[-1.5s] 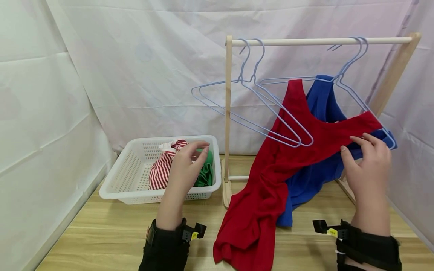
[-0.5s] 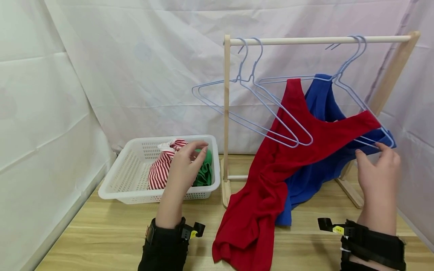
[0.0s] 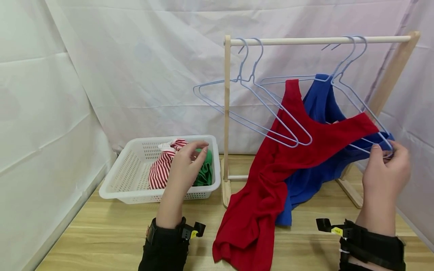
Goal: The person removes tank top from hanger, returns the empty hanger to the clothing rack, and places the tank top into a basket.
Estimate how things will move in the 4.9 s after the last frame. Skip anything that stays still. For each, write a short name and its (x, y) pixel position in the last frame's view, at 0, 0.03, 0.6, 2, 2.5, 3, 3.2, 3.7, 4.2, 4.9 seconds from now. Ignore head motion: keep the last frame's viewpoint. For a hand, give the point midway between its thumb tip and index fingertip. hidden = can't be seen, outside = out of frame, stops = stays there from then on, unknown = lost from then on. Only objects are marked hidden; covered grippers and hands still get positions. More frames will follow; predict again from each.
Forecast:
red tank top: (279, 169) (279, 169) (274, 170) (279, 174) (278, 181) (274, 185) (273, 186) (268, 193) (263, 195) (258, 201)
light blue wire hanger: (329, 103) (329, 103) (317, 105) (325, 113) (312, 129) (309, 145) (302, 149) (288, 158) (278, 160) (261, 166)
left hand: (208, 147) (208, 147) (211, 148) (210, 147) (210, 148) (214, 150) (220, 152) (229, 164) (224, 162) (213, 165)
right hand: (389, 144) (386, 143) (361, 143) (393, 152) (387, 155) (391, 162) (386, 164) (369, 165) (350, 167) (331, 169)

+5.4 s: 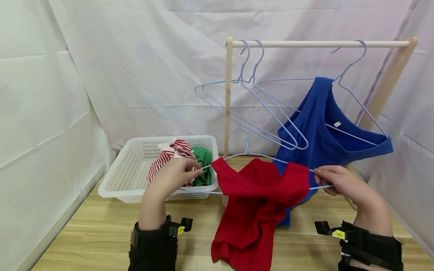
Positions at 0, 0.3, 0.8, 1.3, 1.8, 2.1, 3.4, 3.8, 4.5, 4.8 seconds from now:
red tank top: (254, 205) (255, 205) (253, 206) (249, 205) (248, 204) (248, 204) (248, 215) (248, 215) (252, 209) (253, 207)
light blue wire hanger: (249, 172) (250, 172) (245, 173) (240, 170) (237, 163) (245, 165) (258, 179) (258, 179) (283, 166) (295, 162)
left hand: (202, 174) (199, 177) (193, 178) (182, 174) (177, 162) (181, 162) (233, 174) (234, 173) (212, 166) (205, 163)
right hand: (321, 177) (320, 178) (316, 180) (306, 181) (302, 177) (301, 176) (274, 170) (274, 169) (300, 159) (312, 155)

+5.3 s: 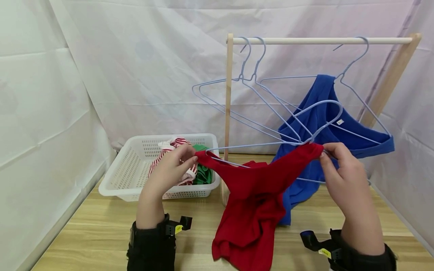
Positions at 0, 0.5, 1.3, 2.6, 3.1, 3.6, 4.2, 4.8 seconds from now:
red tank top: (255, 203) (255, 204) (253, 208) (254, 206) (257, 204) (260, 202) (264, 200) (265, 200)
light blue wire hanger: (300, 157) (297, 160) (277, 170) (279, 159) (264, 154) (257, 150) (246, 141) (244, 140)
left hand: (196, 160) (200, 160) (226, 163) (209, 152) (197, 145) (189, 146) (181, 144) (179, 144)
right hand: (324, 151) (317, 153) (293, 158) (296, 150) (307, 152) (326, 147) (343, 142) (335, 144)

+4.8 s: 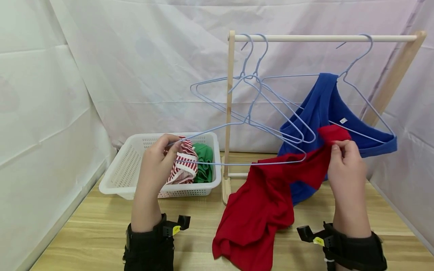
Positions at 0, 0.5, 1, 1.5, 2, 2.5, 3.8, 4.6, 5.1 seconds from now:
red tank top: (267, 199) (263, 205) (265, 209) stops
light blue wire hanger: (245, 139) (245, 137) (244, 138) (244, 139) (248, 135) (264, 127) (328, 125) (374, 114) (349, 96)
left hand: (180, 143) (180, 143) (178, 142) (173, 143) (171, 140) (156, 135) (169, 161) (189, 174) (198, 180)
right hand: (338, 143) (312, 150) (308, 155) (310, 158) (321, 153) (339, 149) (395, 164) (422, 167) (396, 143)

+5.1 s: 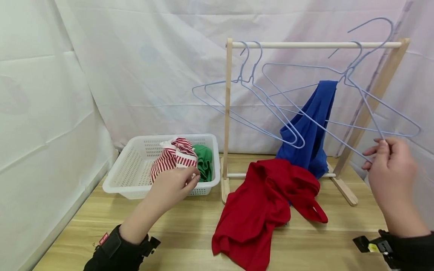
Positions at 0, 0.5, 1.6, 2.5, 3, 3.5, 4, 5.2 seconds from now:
red tank top: (262, 206) (262, 206) (262, 206) (262, 206) (262, 206) (262, 206) (263, 204) (253, 185)
light blue wire hanger: (339, 98) (315, 89) (286, 104) stops
left hand: (198, 178) (207, 185) (212, 188) (221, 192) (230, 208) (229, 235) (228, 226) (218, 162)
right hand: (383, 142) (361, 126) (335, 128) (325, 135) (290, 172) (261, 206) (261, 214) (276, 184)

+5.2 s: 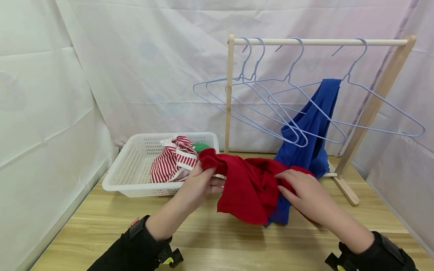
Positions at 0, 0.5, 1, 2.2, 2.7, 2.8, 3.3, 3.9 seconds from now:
red tank top: (254, 184) (234, 168) (243, 176) (258, 188) (258, 191) (258, 192) (261, 191) hidden
left hand: (219, 162) (193, 137) (212, 142) (253, 191) (248, 191) (249, 191) (253, 178) unknown

